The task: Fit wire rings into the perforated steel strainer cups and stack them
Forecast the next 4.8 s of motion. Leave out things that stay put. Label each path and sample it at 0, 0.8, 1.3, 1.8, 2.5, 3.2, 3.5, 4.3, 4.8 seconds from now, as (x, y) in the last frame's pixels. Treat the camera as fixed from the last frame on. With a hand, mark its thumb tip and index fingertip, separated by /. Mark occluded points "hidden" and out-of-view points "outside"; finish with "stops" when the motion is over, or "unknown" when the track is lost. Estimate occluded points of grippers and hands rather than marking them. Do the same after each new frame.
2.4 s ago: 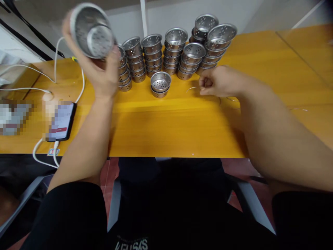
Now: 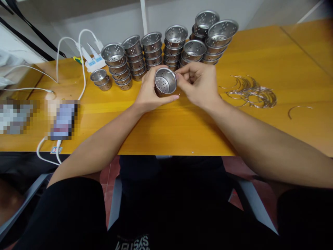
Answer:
perforated steel strainer cup: (165, 83) (164, 82) (166, 82) (163, 80) (162, 79) (159, 72) (160, 71) (162, 73) (162, 74)
thin wire ring: (172, 72) (168, 82) (166, 84) (164, 79) (163, 77) hidden hidden hidden hidden
left hand: (175, 101)/(166, 69) (172, 100)/(169, 72) (174, 95)/(170, 73) (168, 91)/(164, 68) (167, 90)/(163, 66) (165, 83)/(155, 57) (161, 81)/(152, 56) (164, 85)/(159, 59) (165, 94)/(152, 57)
right hand: (166, 76)/(172, 79) (166, 86)/(171, 81) (169, 96)/(176, 86) (178, 78)/(173, 76) (170, 88)/(165, 82) (170, 86)/(169, 63) (168, 91)/(166, 71) (167, 91)/(165, 66) (170, 93)/(170, 67)

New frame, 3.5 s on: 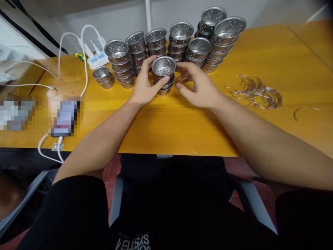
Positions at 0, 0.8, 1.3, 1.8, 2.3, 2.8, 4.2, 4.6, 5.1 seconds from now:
perforated steel strainer cup: (102, 74) (102, 74) (102, 74) (102, 74) (103, 73) (93, 64) (127, 75) (140, 75) (143, 76)
perforated steel strainer cup: (107, 83) (107, 83) (107, 83) (107, 83) (108, 83) (98, 71) (129, 84) (141, 83) (138, 81)
short stack of steel strainer cups: (164, 87) (165, 87) (164, 85) (162, 81) stops
left hand: (164, 79)/(156, 53) (166, 83)/(162, 57) (167, 93)/(155, 55) (153, 61)/(144, 36) (121, 72)/(102, 57) (109, 64)/(84, 57) (135, 85)/(130, 72) (148, 93)/(143, 70) (153, 91)/(147, 76)
right hand: (172, 90)/(170, 69) (170, 90)/(169, 64) (173, 91)/(174, 65) (170, 96)/(171, 92) (168, 100)/(162, 85) (169, 94)/(169, 80) (182, 78)/(186, 63) (175, 87)/(173, 80) (171, 91)/(168, 84)

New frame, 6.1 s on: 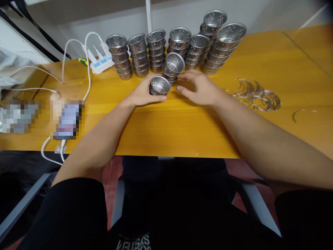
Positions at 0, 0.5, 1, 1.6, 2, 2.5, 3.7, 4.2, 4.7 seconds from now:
perforated steel strainer cup: (174, 64) (172, 59) (172, 58) (173, 61) (177, 70) (179, 70) (182, 67) stops
perforated steel strainer cup: (160, 85) (159, 85) (156, 82) (157, 83) (158, 84) (161, 88) (141, 78) (140, 79) (139, 66)
perforated steel strainer cup: (155, 90) (153, 91) (151, 88) (151, 88) (150, 89) (153, 92) (140, 84) (144, 91) (144, 86)
short stack of steel strainer cups: (170, 77) (167, 73) (167, 73) (167, 75) (172, 79) (174, 80) (179, 84) stops
thin wire ring: hidden hidden hidden hidden hidden hidden (218, 94) (212, 95) (211, 55)
left hand: (165, 103)/(163, 78) (165, 103)/(164, 78) (163, 98)/(159, 73) (163, 97)/(162, 76) (164, 101)/(164, 79) (166, 106)/(167, 83) (150, 91)/(141, 74) (148, 91)/(139, 74) (152, 78)/(139, 57)
right hand: (173, 91)/(171, 79) (168, 96)/(166, 80) (170, 93)/(173, 67) (172, 86)/(170, 61) (167, 90)/(165, 71) (167, 90)/(163, 76) (224, 95)/(225, 99) (213, 96)/(222, 94) (214, 65)/(209, 61)

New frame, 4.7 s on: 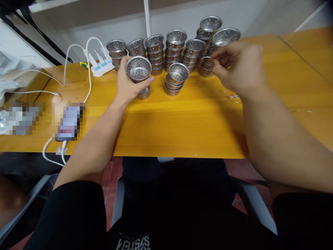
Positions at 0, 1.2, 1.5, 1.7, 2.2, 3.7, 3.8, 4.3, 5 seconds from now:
perforated steel strainer cup: (139, 69) (166, 86) (165, 84) (169, 85) (171, 89) (166, 87) (165, 87) (166, 85) (181, 66)
thin wire ring: (208, 58) (178, 71) (173, 76) (175, 74) (174, 81) (168, 87) (168, 87) (166, 85) hidden
left hand: (152, 81)/(138, 60) (176, 99)/(169, 74) (178, 99)/(168, 74) (179, 97)/(171, 74) (182, 107)/(172, 80) (174, 100)/(168, 80) (173, 100)/(167, 79) (172, 100)/(167, 77) (174, 91)/(166, 62)
right hand: (212, 67)/(206, 64) (172, 76)/(176, 76) (169, 81)/(173, 81) (169, 81)/(174, 79) (171, 85)/(173, 86) (170, 95)/(173, 86) (170, 95)/(173, 87) (168, 101)/(167, 94) (181, 77)/(187, 72)

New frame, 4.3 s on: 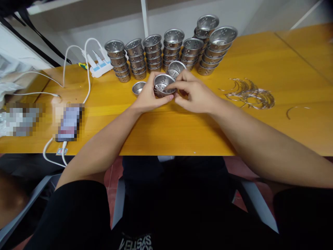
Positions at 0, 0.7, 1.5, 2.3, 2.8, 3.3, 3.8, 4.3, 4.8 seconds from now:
perforated steel strainer cup: (164, 85) (179, 64) (175, 67) (176, 64) stops
perforated steel strainer cup: (139, 88) (139, 88) (139, 88) (140, 87) (145, 81) (145, 78) (144, 74) (152, 74) (172, 89)
short stack of steel strainer cups: (175, 83) (175, 83) (171, 87) (171, 88) (171, 88) (171, 88) (171, 88) (171, 88) hidden
thin wire ring: hidden hidden hidden hidden hidden (217, 91) (216, 85) (200, 76) (180, 93)
left hand: (170, 99)/(166, 76) (173, 91)/(164, 61) (172, 86)/(169, 73) (149, 96)/(138, 77) (150, 93)/(141, 72) unknown
right hand: (167, 100)/(165, 93) (178, 76)/(185, 71) (170, 84)/(175, 68) (218, 65)/(217, 69) unknown

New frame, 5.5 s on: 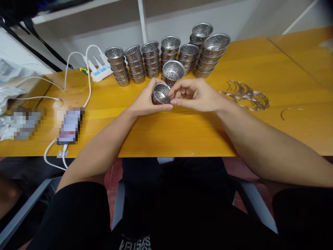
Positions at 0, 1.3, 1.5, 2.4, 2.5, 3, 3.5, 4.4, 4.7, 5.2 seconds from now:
perforated steel strainer cup: (173, 71) (173, 71) (173, 71) (173, 71) (173, 71) (173, 71) (173, 71) (155, 74) (139, 74) (104, 79)
perforated steel strainer cup: (162, 94) (162, 93) (161, 93) (159, 91) (160, 92) (164, 79) (175, 62) (159, 63) (140, 64) (102, 69)
short stack of steel strainer cups: (168, 91) (168, 91) (168, 91) (168, 91) (168, 91) (168, 91) (168, 91) (154, 90) (140, 90) (112, 94)
thin wire ring: (166, 98) (163, 95) (162, 95) (160, 91) (161, 90) hidden hidden hidden hidden hidden
left hand: (172, 111)/(165, 86) (168, 107)/(166, 87) (168, 107)/(166, 87) (166, 107)/(163, 84) (166, 107)/(164, 84) (164, 105)/(162, 77) (167, 97)/(160, 68) (160, 87)/(153, 64) (143, 88)/(136, 70) (113, 88)/(103, 76)
right hand: (168, 107)/(171, 99) (161, 102)/(168, 98) (160, 102)/(168, 98) (164, 105)/(164, 97) (164, 106)/(163, 99) (170, 93)/(172, 86) (177, 75)/(176, 66) (167, 88)/(172, 54) (170, 91)/(172, 71) (168, 94)/(169, 78)

